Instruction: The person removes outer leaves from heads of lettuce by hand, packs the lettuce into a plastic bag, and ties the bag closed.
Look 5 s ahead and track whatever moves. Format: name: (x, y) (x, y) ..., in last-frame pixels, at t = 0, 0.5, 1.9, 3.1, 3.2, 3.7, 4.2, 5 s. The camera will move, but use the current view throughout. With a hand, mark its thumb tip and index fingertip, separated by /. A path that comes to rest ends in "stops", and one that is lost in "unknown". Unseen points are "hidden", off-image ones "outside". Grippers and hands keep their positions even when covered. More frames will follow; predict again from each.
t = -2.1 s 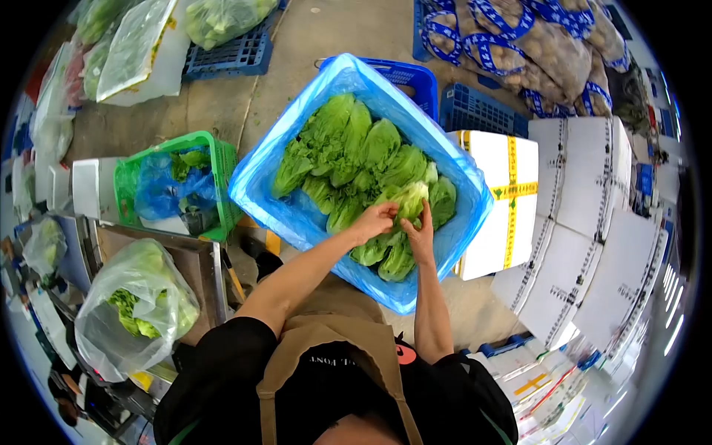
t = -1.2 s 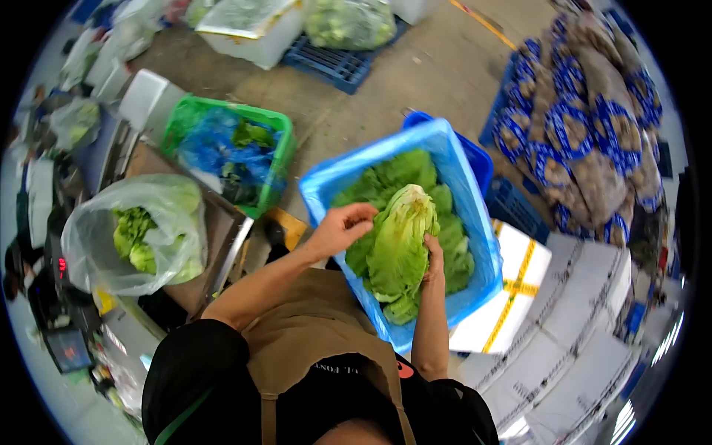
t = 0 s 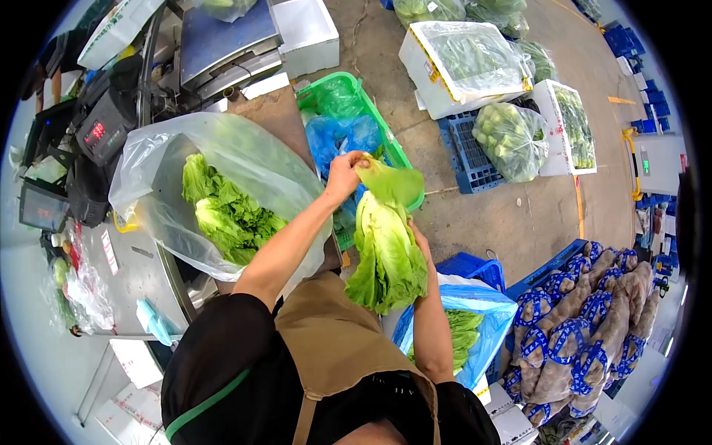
head of lettuce: (386, 251) (381, 236) (382, 262) (405, 264) (410, 265) (389, 249) (398, 237) (392, 253)
lettuce leaf: (392, 181) (368, 147) (368, 147) (368, 147) (368, 147) (368, 147) (368, 147) hidden
lettuce leaf: hidden hidden hidden hidden hidden hidden (375, 253) (354, 150)
left hand: (366, 163)/(368, 158) (380, 205)/(379, 182) (386, 219)/(401, 219) (381, 229)/(389, 221) (385, 217)/(391, 210) (387, 214)/(386, 198) (365, 235)/(363, 226) (398, 220)/(401, 214)
right hand: (409, 220)/(389, 217) (405, 221)/(396, 207) (394, 238)/(386, 231) (408, 240)/(395, 231) (411, 240)/(398, 231) (403, 236)/(394, 222) (410, 234)/(409, 217) (405, 243)/(403, 220)

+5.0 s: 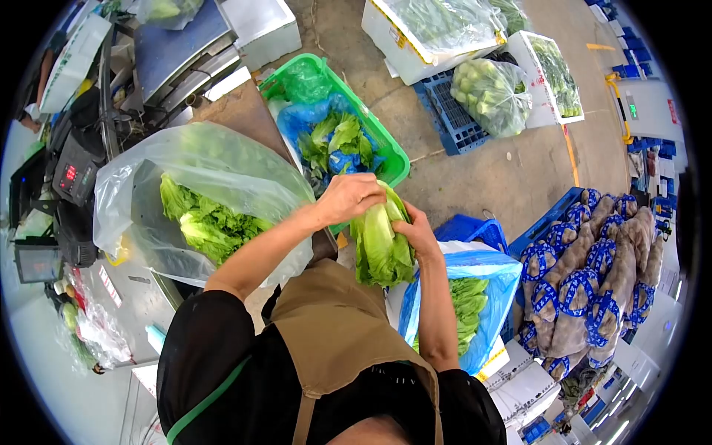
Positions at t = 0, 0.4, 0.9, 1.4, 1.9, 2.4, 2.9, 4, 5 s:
head of lettuce: (382, 236) (380, 236) (363, 272) (331, 332) (334, 294) (321, 323) (165, 250) (306, 313) hidden
clear plastic bag: (204, 206) (204, 206) (204, 206) (204, 206) (204, 206) (204, 206) (203, 198) (229, 212) (229, 212)
bunch of lettuce heads: hidden hidden hidden hidden hidden hidden hidden (444, 364) (421, 342)
lettuce leaf: hidden hidden hidden hidden (370, 201) (323, 149) (323, 149) hidden hidden
left hand: (382, 201)/(383, 194) (344, 144)/(336, 126) (350, 196)/(365, 177) (289, 277)/(298, 249) (291, 221)/(300, 209) (297, 224)/(302, 204) (86, 192)/(91, 182) (400, 315)/(402, 309) (417, 326)/(418, 303)
right hand: (393, 223)/(389, 199) (397, 231)/(396, 200) (408, 254)/(426, 215) (367, 292)/(333, 282) (371, 277)/(335, 260) (349, 318)/(333, 275) (169, 229)/(174, 194) (403, 321)/(408, 314) (411, 358)/(414, 368)

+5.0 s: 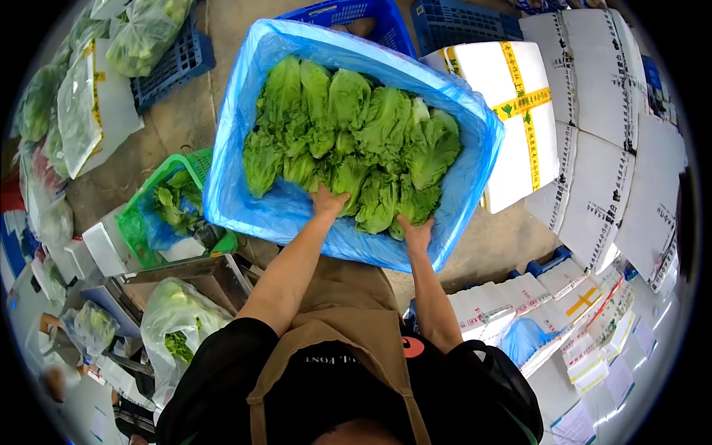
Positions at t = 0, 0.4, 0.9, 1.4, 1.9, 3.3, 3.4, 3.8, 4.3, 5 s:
clear plastic bag: (180, 332) (180, 332) (180, 332) (180, 332) (180, 332) (183, 342) (183, 347) stops
bunch of lettuce heads: (376, 200) (377, 200) (385, 191) (254, 214) (190, 408) (196, 339) (200, 339) (192, 355) stops
lettuce leaf: hidden hidden hidden hidden hidden hidden hidden hidden (180, 349) (161, 357)
left hand: (348, 196)/(317, 181) (351, 199)/(332, 186) (357, 180)/(353, 187) (211, 292)/(202, 249) (216, 429)/(215, 420) (239, 368)/(239, 368) (237, 375)/(237, 375) (235, 375)/(236, 374) (203, 366)/(197, 364) (209, 346)/(198, 341)
right hand: (400, 217)/(430, 214) (402, 215)/(430, 211) (415, 201)/(415, 209) (353, 200)/(375, 182) (177, 388)/(166, 377) (196, 341)/(179, 333) (196, 339)/(180, 330) (212, 365)/(199, 364) (178, 356)/(172, 355) (152, 362)/(151, 364)

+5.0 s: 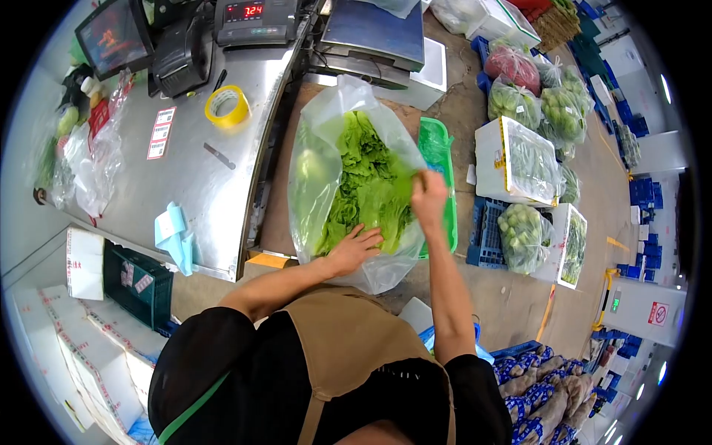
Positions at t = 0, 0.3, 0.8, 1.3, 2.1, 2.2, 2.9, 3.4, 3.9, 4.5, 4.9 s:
clear plastic bag: (356, 187) (356, 187) (356, 187) (360, 192) (369, 199) (376, 200) (373, 204) (366, 200) stops
lettuce leaf: (398, 180) (481, 163) (444, 202) (444, 202) hidden hidden hidden hidden hidden hidden hidden
lettuce leaf: hidden hidden hidden hidden hidden hidden (405, 229) (397, 241) (486, 243) (464, 248) hidden
left hand: (364, 257)/(378, 252) (371, 249)/(382, 246) (377, 218)/(387, 213) (377, 212)/(383, 206) (412, 226)/(429, 211) (399, 228)/(413, 208) (384, 221)/(395, 200) (378, 216)/(385, 196) (387, 225)/(396, 203) (416, 271)/(425, 262) (439, 370)/(446, 369)
right hand: (416, 178)/(418, 177) (482, 170)/(487, 171) (372, 248)/(383, 241) (385, 277)/(392, 274) (416, 250)/(432, 231) (429, 247)/(449, 230) (397, 250)/(401, 243) (396, 263)/(401, 256) (484, 270)/(492, 258) (438, 277)/(438, 272) (426, 374)/(426, 371)

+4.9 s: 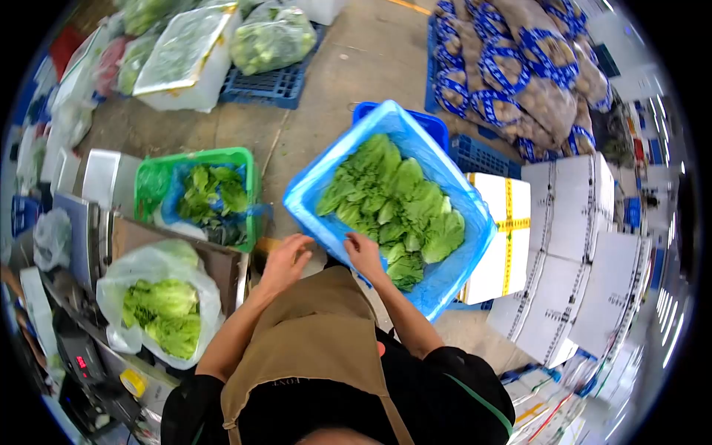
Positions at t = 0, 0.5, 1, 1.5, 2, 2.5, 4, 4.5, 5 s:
clear plastic bag: (160, 303) (160, 303) (160, 303) (160, 303) (160, 303) (160, 303) (160, 303) (140, 334) (119, 362)
bunch of lettuce heads: (389, 169) (389, 169) (391, 165) (393, 164) (393, 163) (393, 165) (143, 335) (125, 379) (115, 383)
left hand: (308, 255)/(310, 241) (382, 162)/(374, 148) (377, 159)/(360, 139) (375, 160)/(363, 142) (371, 161)/(360, 143) (370, 170)/(355, 156) (158, 335)/(157, 342) (94, 365)/(95, 361) (74, 367)/(75, 362)
right hand: (345, 242)/(347, 235) (406, 177)/(424, 171) (399, 174)/(425, 166) (400, 179)/(419, 171) (402, 176)/(420, 166) (401, 191)/(419, 179) (139, 314)/(121, 299) (127, 358)/(113, 347) (109, 335)/(103, 327)

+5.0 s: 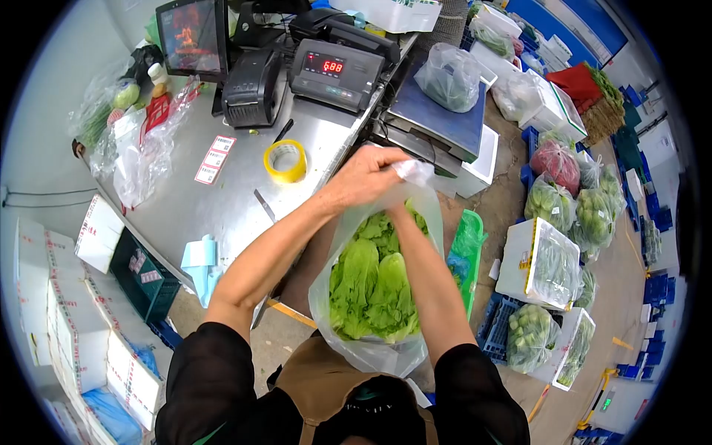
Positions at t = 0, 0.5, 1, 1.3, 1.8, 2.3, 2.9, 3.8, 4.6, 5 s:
clear plastic bag: (376, 267) (383, 260) (384, 262) (383, 262) (383, 262) (391, 271) (389, 270) (408, 254) stops
bunch of lettuce heads: (374, 289) (373, 286) (378, 282) (376, 259) (372, 260) (400, 241) (404, 240) (481, 400) hidden hidden
left hand: (412, 169)/(414, 175) (420, 152)/(425, 156) (429, 156)/(435, 153) (424, 152)/(432, 150) (435, 165)/(443, 151) (469, 158)/(443, 164) (462, 172)/(440, 170) (467, 418)/(472, 414) outside outside
right hand: (367, 175)/(375, 162) (386, 266)/(417, 248) (389, 262)/(411, 243) (398, 194)/(412, 182) (344, 276)/(377, 250) (415, 235)/(440, 207) (417, 212)/(433, 196) (406, 440)/(412, 438) outside outside

